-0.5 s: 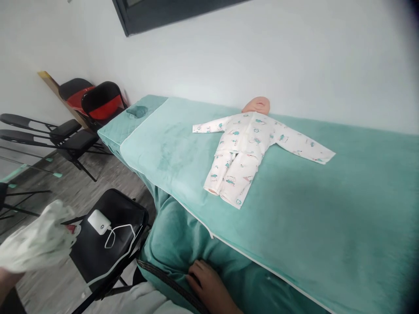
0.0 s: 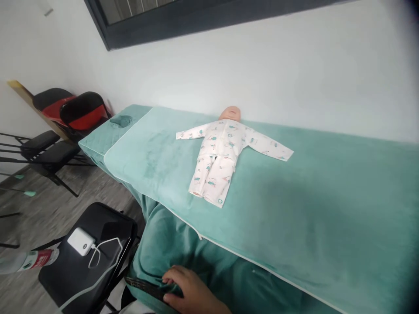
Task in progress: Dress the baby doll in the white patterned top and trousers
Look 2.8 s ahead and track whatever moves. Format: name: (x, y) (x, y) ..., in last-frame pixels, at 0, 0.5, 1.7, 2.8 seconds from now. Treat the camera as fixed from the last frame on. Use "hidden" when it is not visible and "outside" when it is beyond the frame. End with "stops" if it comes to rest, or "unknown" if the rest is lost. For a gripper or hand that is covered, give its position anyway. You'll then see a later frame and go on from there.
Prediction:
cream floral baby garment: hidden (158, 259) (291, 176) (291, 176)

